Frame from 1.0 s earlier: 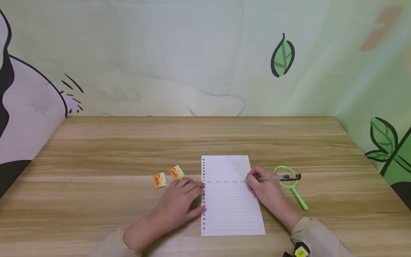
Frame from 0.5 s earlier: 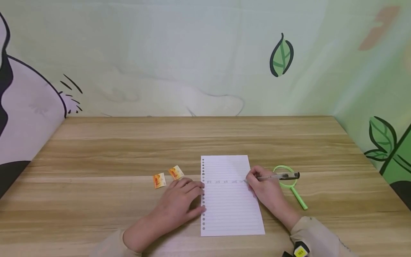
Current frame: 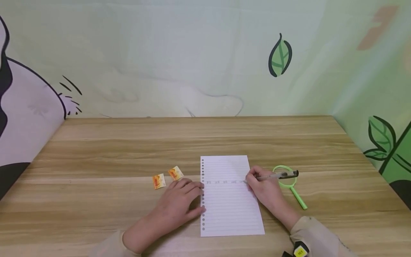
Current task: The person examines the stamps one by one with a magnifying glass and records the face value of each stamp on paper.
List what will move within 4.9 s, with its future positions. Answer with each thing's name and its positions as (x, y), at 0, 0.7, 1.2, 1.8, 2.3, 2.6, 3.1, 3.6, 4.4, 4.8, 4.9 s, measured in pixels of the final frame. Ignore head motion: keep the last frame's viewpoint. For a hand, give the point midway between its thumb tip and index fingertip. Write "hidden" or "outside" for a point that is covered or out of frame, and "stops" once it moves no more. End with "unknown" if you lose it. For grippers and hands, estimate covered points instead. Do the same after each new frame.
clear pen with black grip: (273, 176) (273, 176) (275, 177) (275, 182) (269, 188) (266, 193) (277, 191) (277, 197) (276, 206) (270, 207) (270, 207)
right hand: (243, 175) (244, 175) (243, 173) (241, 170) (240, 168) (242, 170) (246, 176) (255, 175) (256, 174) (250, 177) (249, 177)

